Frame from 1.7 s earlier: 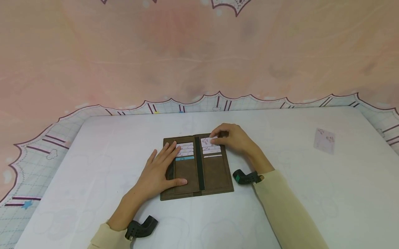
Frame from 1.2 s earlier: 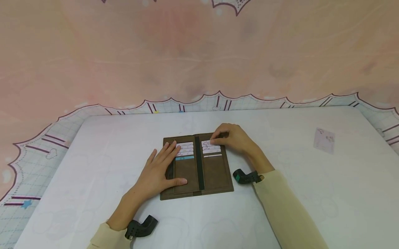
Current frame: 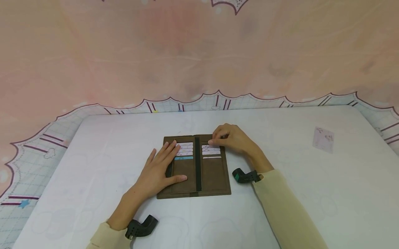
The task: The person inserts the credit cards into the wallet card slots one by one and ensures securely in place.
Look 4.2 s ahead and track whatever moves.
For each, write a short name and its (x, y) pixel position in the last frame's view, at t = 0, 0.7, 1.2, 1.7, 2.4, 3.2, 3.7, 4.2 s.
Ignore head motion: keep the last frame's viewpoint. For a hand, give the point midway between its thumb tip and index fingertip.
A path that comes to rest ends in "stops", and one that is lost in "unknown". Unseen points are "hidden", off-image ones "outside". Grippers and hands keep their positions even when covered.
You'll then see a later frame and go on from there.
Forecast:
left hand: (178, 161) (179, 160) (179, 160) (175, 168) stops
right hand: (208, 144) (208, 145) (208, 145) (206, 140) (240, 121) (316, 122) (322, 130) (317, 132)

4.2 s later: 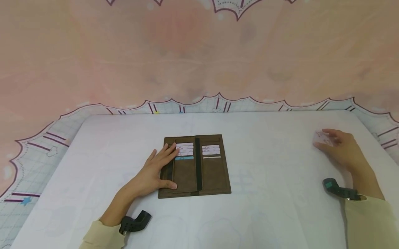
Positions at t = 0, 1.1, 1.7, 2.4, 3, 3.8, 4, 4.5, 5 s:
white card with pink print: (324, 141) (324, 140) (329, 137) (311, 139) (289, 133) (246, 124) (238, 123) (215, 130) (213, 129)
right hand: (315, 135) (318, 133) (329, 129) (311, 126) (290, 120) (245, 114) (238, 114) (216, 120) (213, 121)

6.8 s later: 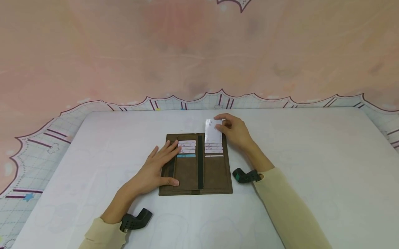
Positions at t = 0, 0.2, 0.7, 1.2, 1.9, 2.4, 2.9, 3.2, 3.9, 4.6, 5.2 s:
white card with pink print: (213, 131) (213, 132) (212, 134) (212, 135) (213, 137) (213, 137) (213, 138) (213, 139) (213, 139) stops
right hand: (212, 122) (211, 123) (210, 126) (210, 128) (210, 128) (210, 129) (210, 130) (210, 130) (210, 132) (210, 136) (210, 137)

